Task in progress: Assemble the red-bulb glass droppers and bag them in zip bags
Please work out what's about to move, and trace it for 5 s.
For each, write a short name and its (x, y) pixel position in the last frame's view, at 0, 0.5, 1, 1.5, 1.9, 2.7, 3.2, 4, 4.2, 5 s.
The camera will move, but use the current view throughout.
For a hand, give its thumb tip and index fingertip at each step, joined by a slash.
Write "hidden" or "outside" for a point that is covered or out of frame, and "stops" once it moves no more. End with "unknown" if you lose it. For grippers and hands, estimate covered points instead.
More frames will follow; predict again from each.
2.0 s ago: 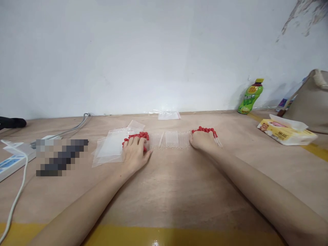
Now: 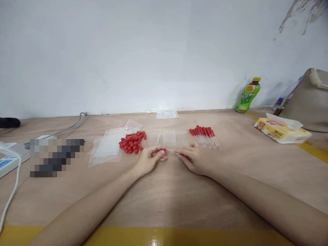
red rubber bulb: (162, 149) (163, 152) (165, 156) (165, 155) (164, 156) (165, 156) (195, 125) hidden hidden hidden
clear glass dropper tube: (173, 152) (174, 153) (176, 155) (175, 155) (175, 156) (175, 156) (201, 133) hidden hidden hidden
left hand: (167, 152)/(166, 151) (168, 153)/(168, 154) (170, 158)/(170, 158) (170, 158)/(170, 156) (169, 159)/(168, 157) (170, 160)/(168, 152) (169, 160)/(167, 153) (168, 160)/(168, 155) (169, 160)/(168, 155) (140, 146)/(144, 146)
right hand: (180, 156)/(173, 152) (180, 156)/(173, 154) (182, 154)/(174, 154) (179, 155)/(178, 159) (179, 156)/(178, 157) (178, 155)/(179, 157) (198, 131)/(201, 136) (193, 134)/(197, 141) (189, 136)/(191, 139) (190, 143)/(191, 144)

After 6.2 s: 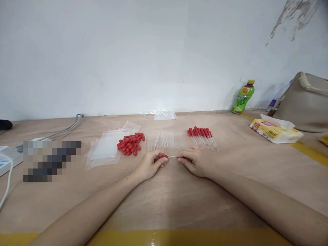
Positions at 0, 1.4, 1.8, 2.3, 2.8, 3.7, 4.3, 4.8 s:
red rubber bulb: (164, 157) (164, 160) (165, 159) (196, 125) hidden hidden hidden hidden
clear glass dropper tube: (175, 158) (175, 159) (175, 159) (204, 130) hidden hidden hidden hidden
red rubber bulb: hidden hidden hidden hidden hidden hidden (161, 152) (165, 158)
clear glass dropper tube: hidden hidden hidden hidden hidden (183, 134) (182, 149) (176, 155)
left hand: (168, 159)/(168, 160) (169, 162)/(170, 161) (169, 162)/(170, 161) (166, 159)/(166, 156) (167, 159)/(167, 158) (144, 148)/(144, 148) (155, 156)/(158, 153) (167, 159)/(169, 158)
right hand: (180, 160)/(178, 161) (178, 159)/(180, 162) (177, 159)/(181, 164) (200, 132)/(203, 137) (202, 135)/(207, 141) (186, 137)/(189, 139) (187, 151)/(184, 151) (183, 157)/(181, 158)

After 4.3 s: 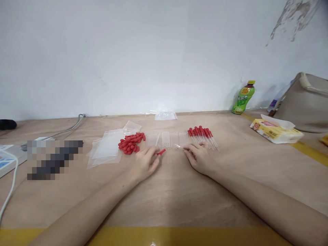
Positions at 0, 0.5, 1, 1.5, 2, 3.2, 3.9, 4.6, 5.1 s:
red rubber bulb: (161, 152) (165, 158) (164, 153) (166, 159) (164, 158) (164, 161) (200, 128) hidden hidden
clear glass dropper tube: (182, 148) (177, 154) (175, 156) (176, 159) (176, 158) (174, 161) hidden hidden hidden
left hand: (156, 155)/(159, 152) (168, 158)/(169, 158) (167, 156)/(168, 156) (168, 160)/(171, 162) (168, 160)/(170, 152) (169, 164)/(171, 153) (166, 162)/(162, 158) (164, 160)/(163, 159) (136, 151)/(140, 149)
right hand: (188, 151)/(184, 151) (184, 156)/(181, 157) (181, 159)/(179, 159) (181, 158)/(179, 161) (181, 158)/(180, 160) (176, 160)/(178, 167) (199, 134)/(201, 139) (190, 138)/(190, 139) (189, 140)/(189, 140)

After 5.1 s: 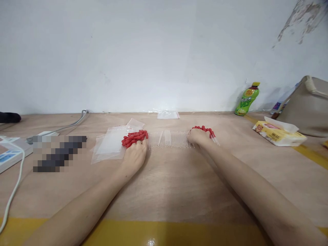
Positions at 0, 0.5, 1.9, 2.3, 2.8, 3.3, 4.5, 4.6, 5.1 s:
clear glass dropper tube: hidden (187, 140) (179, 158) (179, 157) (179, 157) (178, 159) hidden hidden hidden
left hand: (139, 148)/(142, 146) (161, 157)/(165, 155) (172, 158)/(172, 160) (173, 161)/(173, 162) (172, 159)/(173, 156) (173, 163)/(174, 158) (171, 160)/(167, 160) stops
right hand: (191, 139)/(191, 139) (192, 144)/(189, 140) (183, 159)/(178, 160) (184, 158)/(179, 159) (183, 157)/(181, 156) (181, 159)/(180, 162) (192, 133)/(195, 139) (192, 133)/(195, 138) (189, 136)/(192, 141)

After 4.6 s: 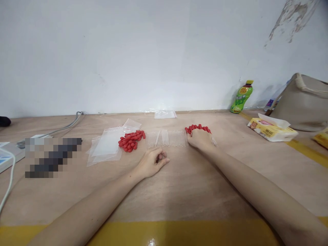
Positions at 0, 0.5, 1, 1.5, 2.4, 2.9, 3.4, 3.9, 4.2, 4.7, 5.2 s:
red rubber bulb: hidden hidden hidden hidden (146, 134) (161, 150) (163, 150) (165, 157) stops
clear glass dropper tube: hidden hidden hidden (183, 138) (179, 143) (175, 150) (175, 152) (176, 156) (176, 155) (176, 153) (175, 156)
left hand: (168, 160)/(166, 159) (168, 159)/(166, 159) (167, 158)/(166, 158) (145, 132)/(145, 130) (146, 136)/(149, 133) (167, 153)/(162, 151) (168, 154)/(168, 152) (170, 159)/(170, 159) (170, 159)/(171, 159) (170, 157)/(168, 155) (171, 160)/(171, 158)
right hand: (189, 132)/(192, 137) (186, 135)/(189, 140) (186, 136)/(188, 139) (185, 138)/(185, 139) (184, 148)/(181, 147) (180, 153)/(178, 154) (179, 155)/(177, 155) (180, 156)/(178, 159) (181, 154)/(179, 157) (180, 154)/(178, 156) (179, 155)/(179, 159)

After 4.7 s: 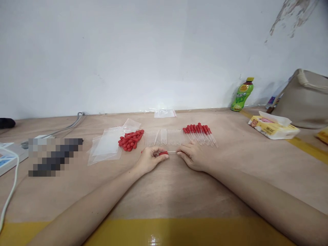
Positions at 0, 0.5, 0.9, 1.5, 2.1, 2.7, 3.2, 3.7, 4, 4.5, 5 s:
red rubber bulb: (163, 153) (164, 155) (164, 156) (195, 122) hidden hidden hidden hidden hidden hidden hidden
clear glass dropper tube: (175, 152) (174, 155) (174, 155) (200, 129) hidden hidden hidden hidden hidden hidden hidden
red rubber bulb: (142, 151) (142, 151) (142, 151) (147, 150) (162, 156) (161, 153) (162, 149) (162, 151) (165, 156) (163, 153) (163, 157)
clear glass dropper tube: hidden hidden hidden hidden hidden (179, 135) (173, 149) (173, 153) (175, 156) (174, 153) (174, 157)
left hand: (169, 156)/(168, 154) (170, 158)/(170, 157) (170, 158)/(170, 156) (148, 150)/(144, 146) (163, 156)/(164, 156) (166, 155)/(166, 153) (165, 151)/(168, 149) (165, 152)/(167, 155) (167, 158)/(170, 159) (167, 155)/(168, 155) (169, 159)/(170, 158)
right hand: (179, 153)/(177, 155) (178, 154)/(178, 157) (175, 155)/(178, 160) (198, 127)/(200, 133) (185, 135)/(189, 139) (183, 139)/(182, 139) (180, 153)/(175, 151) (178, 156)/(174, 156) (180, 156)/(175, 158) (180, 153)/(179, 155) (178, 155)/(178, 158)

